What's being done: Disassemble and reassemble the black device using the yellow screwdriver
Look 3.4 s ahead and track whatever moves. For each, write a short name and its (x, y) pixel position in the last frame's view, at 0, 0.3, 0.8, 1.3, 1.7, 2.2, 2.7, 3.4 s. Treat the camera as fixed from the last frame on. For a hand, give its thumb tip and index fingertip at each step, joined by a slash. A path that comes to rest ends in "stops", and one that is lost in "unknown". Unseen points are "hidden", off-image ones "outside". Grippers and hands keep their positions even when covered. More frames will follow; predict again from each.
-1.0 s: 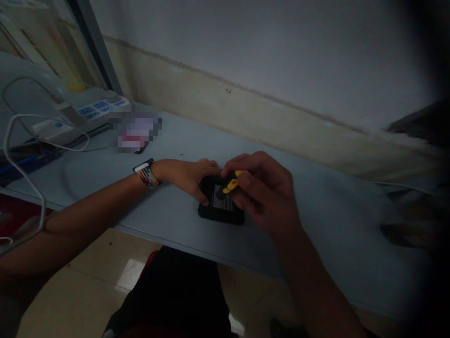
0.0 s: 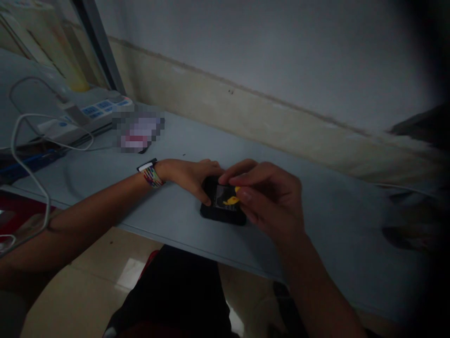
yellow and black screwdriver: (234, 197) (238, 189) (241, 185) (241, 186) (236, 186) (239, 187) (239, 185) (241, 195)
right hand: (234, 188)/(236, 187) (220, 195)/(245, 185) (230, 183)/(251, 179) (228, 184)/(253, 180) (229, 182)/(248, 180) (234, 181)/(245, 180) (228, 184)/(249, 179) (239, 189)/(241, 180)

